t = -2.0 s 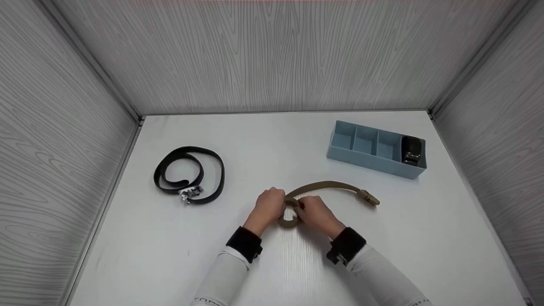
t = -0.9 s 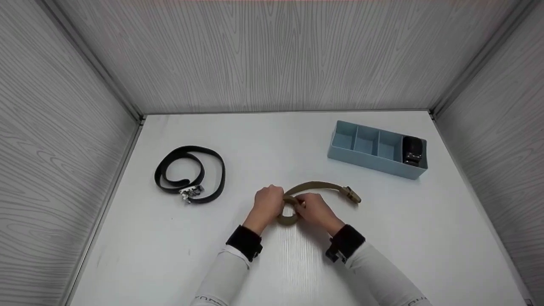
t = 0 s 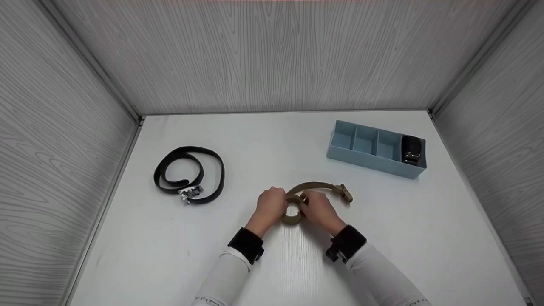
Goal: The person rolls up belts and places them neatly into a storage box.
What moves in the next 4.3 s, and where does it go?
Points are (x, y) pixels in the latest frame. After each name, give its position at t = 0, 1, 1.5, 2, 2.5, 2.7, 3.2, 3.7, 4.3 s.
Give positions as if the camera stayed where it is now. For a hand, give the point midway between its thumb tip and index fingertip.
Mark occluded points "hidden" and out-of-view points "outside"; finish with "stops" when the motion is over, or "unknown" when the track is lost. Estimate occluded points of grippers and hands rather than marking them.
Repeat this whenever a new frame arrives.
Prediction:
olive brown belt: (294, 198) (295, 200) (295, 200) (297, 201) (299, 202) (300, 203) (302, 204) (302, 207) (300, 209)
left hand: (280, 198) (281, 197) (281, 197) (281, 199) (284, 199) (287, 201) stops
right hand: (297, 199) (293, 200) (295, 202) (306, 190) (302, 191) (299, 201) (306, 203) (301, 201) (306, 206)

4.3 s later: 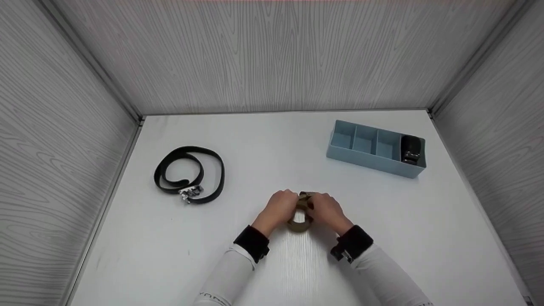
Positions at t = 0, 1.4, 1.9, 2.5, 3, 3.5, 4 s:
olive brown belt: (300, 208) (302, 207) (301, 200) (304, 201) (306, 203) (319, 198) (357, 168)
left hand: (289, 202) (298, 193) (287, 191) (291, 187) (296, 186) (289, 195) (273, 201)
right hand: (305, 206) (304, 197) (307, 194) (304, 196) (302, 193) (318, 186) (356, 154)

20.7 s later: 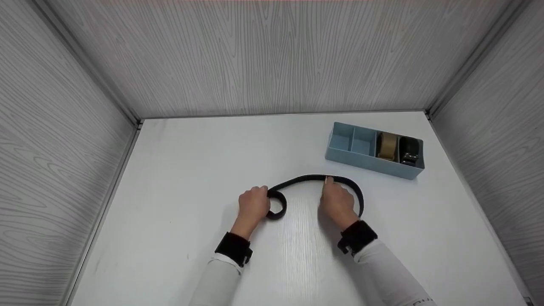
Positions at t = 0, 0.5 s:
black belt with silver buckle: (309, 179) (297, 168)
left hand: (261, 193) (245, 192)
right hand: (323, 185) (350, 197)

